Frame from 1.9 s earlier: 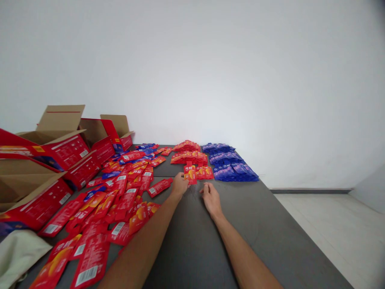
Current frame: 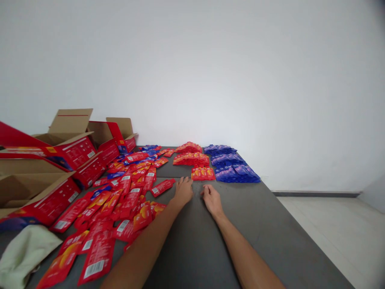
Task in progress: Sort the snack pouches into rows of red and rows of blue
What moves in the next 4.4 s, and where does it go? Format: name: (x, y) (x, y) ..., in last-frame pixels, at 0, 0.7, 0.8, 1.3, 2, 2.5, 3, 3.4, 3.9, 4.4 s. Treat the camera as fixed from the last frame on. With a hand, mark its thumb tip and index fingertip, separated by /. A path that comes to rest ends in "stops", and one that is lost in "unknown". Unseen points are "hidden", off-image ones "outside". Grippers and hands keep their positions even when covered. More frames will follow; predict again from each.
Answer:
red snack pouch: (163, 187) (177, 188) (180, 189) (192, 200) (193, 203) (192, 206) (191, 198) (187, 189) (186, 189) (187, 179)
left hand: (190, 188)/(193, 181) (178, 191)/(181, 188) (182, 190)/(184, 188) (190, 190)/(192, 191) (190, 189)/(189, 194) (190, 191)/(188, 197) (189, 187)/(189, 195) (180, 184)/(181, 192) (179, 184)/(181, 189) (183, 185)/(182, 180)
right hand: (206, 186)/(202, 188) (204, 188)/(199, 190) (203, 188)/(199, 190) (199, 188)/(196, 191) (199, 190)/(199, 194) (196, 189)/(199, 196) (199, 187)/(198, 193) (188, 197)/(190, 202) (189, 195)/(190, 200) (197, 188)/(196, 188)

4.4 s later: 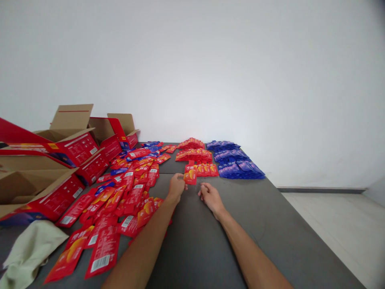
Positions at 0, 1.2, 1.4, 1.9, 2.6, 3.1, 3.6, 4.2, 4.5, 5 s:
red snack pouch: (158, 204) (158, 204) (158, 204) (158, 204) (171, 204) (185, 198) (188, 193) (183, 192) (184, 189) (185, 186)
red snack pouch: (146, 213) (146, 213) (146, 213) (146, 213) (147, 209) (153, 204) stops
left hand: (186, 181)/(185, 176) (188, 174)/(191, 173) (187, 179)/(190, 177) (181, 197)/(182, 191) (180, 202)/(178, 188) (182, 195)/(185, 183) (185, 186)/(182, 182) (181, 179)/(183, 183) (183, 182)/(183, 187) (185, 186)/(184, 190)
right hand: (201, 185)/(199, 185) (203, 185)/(199, 187) (202, 186)/(199, 188) (200, 189)/(197, 189) (182, 211)/(180, 197) (191, 203)/(193, 188) (195, 193)/(197, 191) (195, 189)/(195, 195) (196, 188)/(195, 192) (194, 188)/(192, 195)

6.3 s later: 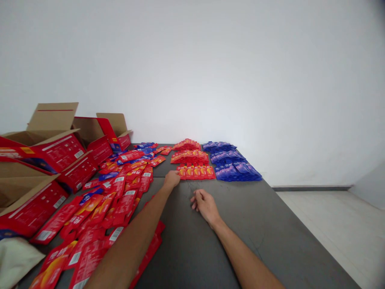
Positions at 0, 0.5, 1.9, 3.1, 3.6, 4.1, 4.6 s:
red snack pouch: (149, 205) (149, 205) (152, 209) (190, 212) (188, 207) (188, 195) (188, 187)
left hand: (179, 178)/(180, 173) (185, 179)/(186, 171) (165, 203)/(165, 193) (192, 193)/(190, 198) (186, 186)/(184, 194) (187, 187)/(187, 190) (190, 194)/(189, 190)
right hand: (196, 191)/(193, 194) (196, 191)/(192, 195) (194, 194)/(191, 199) (194, 193)/(193, 197) (193, 194)/(194, 202) (195, 193)/(195, 200) (198, 190)/(194, 193)

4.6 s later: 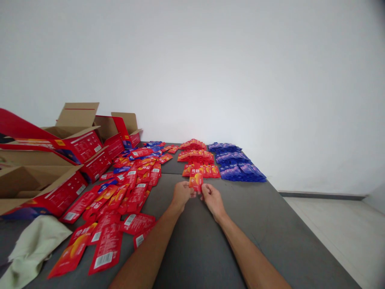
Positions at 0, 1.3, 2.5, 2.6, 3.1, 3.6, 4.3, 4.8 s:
red snack pouch: (196, 182) hidden (183, 169) stops
red snack pouch: (143, 238) (143, 238) (154, 239) (167, 230) (195, 206) (196, 199) (201, 199) (203, 196)

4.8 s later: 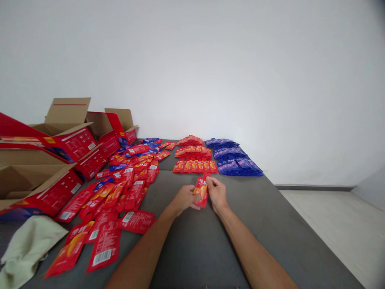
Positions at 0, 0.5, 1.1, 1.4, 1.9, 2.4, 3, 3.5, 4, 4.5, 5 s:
red snack pouch: (202, 191) (200, 190) (174, 165) stops
red snack pouch: (133, 195) (133, 195) (133, 195) (133, 195) (133, 195) (133, 195) (133, 195) (133, 195) (137, 196) (184, 184) (194, 183)
left hand: (205, 196)/(203, 194) (197, 187)/(196, 188) (170, 165)/(171, 163) (171, 167)/(173, 164) (184, 172)/(186, 166) (188, 172)/(188, 166) (188, 173)/(188, 166) (172, 184)/(170, 173) (158, 188)/(154, 182) (180, 183)/(182, 184) (191, 186)/(189, 186)
right hand: (209, 178)/(205, 180) (210, 178)/(208, 176) (208, 179)/(206, 177) (208, 178)/(204, 178) (208, 179)/(204, 179) (208, 179)/(203, 179) (207, 179)/(203, 180) (200, 185)/(196, 185) (199, 185)/(196, 185) (199, 186)/(196, 183) (204, 180)/(202, 183)

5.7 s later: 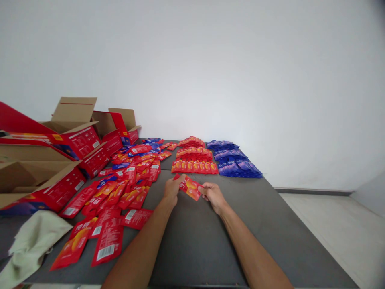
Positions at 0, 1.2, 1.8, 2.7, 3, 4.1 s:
red snack pouch: (190, 188) (204, 165) (206, 166) hidden hidden hidden
red snack pouch with barcode: (137, 218) (137, 218) (137, 218) (137, 218) (137, 218) (180, 217)
bunch of red snack pouches: (135, 197) (135, 197) (135, 197) (135, 197) (135, 199) (160, 193)
left hand: (185, 175)/(184, 179) (207, 169)/(208, 170) (207, 169)/(207, 171) (158, 198)/(153, 186) (158, 199)/(150, 192) (176, 191)/(174, 193)
right hand: (199, 187)/(201, 191) (218, 181)/(217, 178) (216, 181)/(215, 179) (193, 192)/(188, 190) (186, 197)/(181, 197) (198, 199)/(194, 196)

